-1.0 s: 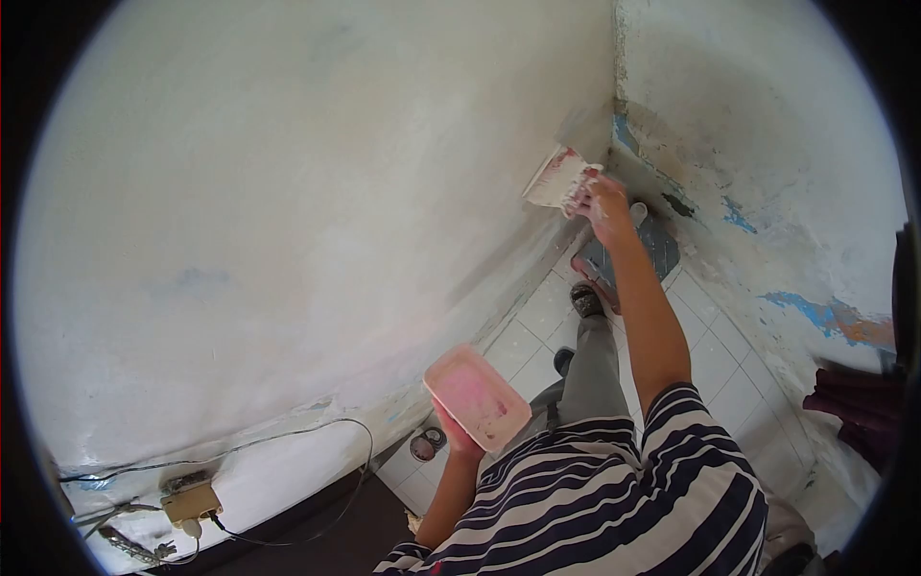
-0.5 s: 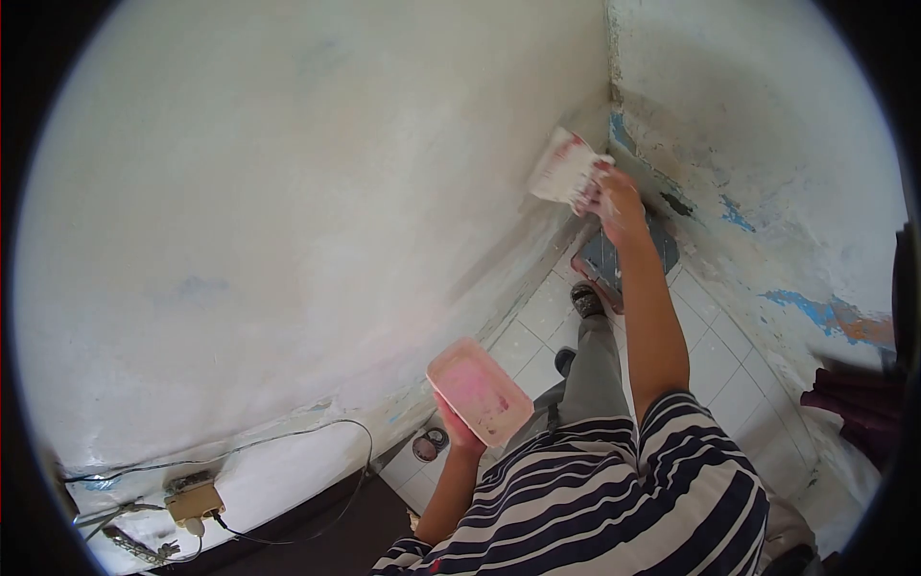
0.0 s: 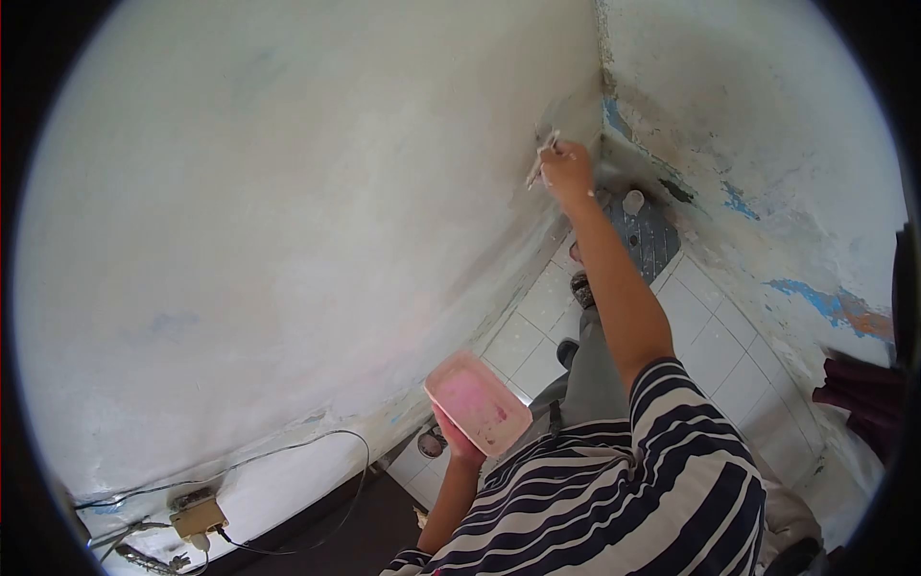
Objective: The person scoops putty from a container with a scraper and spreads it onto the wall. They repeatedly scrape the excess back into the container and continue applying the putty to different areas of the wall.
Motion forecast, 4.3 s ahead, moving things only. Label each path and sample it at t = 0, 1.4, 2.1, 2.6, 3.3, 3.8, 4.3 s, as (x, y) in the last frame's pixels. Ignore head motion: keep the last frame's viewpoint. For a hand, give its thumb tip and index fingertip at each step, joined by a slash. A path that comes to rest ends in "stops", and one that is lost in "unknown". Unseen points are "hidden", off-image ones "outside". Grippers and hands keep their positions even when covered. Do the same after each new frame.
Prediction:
putty-covered scraper: (544, 158) (582, 166) (553, 135) (591, 203) (550, 84) (539, 167) (569, 222)
pink plastic container: (478, 405) hidden (483, 383) (486, 399) (470, 406) (473, 402) (480, 408)
right hand: (549, 153)/(543, 153) (580, 166)/(588, 163) (559, 129)/(561, 136) (602, 200)/(597, 200) (587, 79)/(570, 86) (541, 157)/(544, 160) (571, 213)/(574, 212)

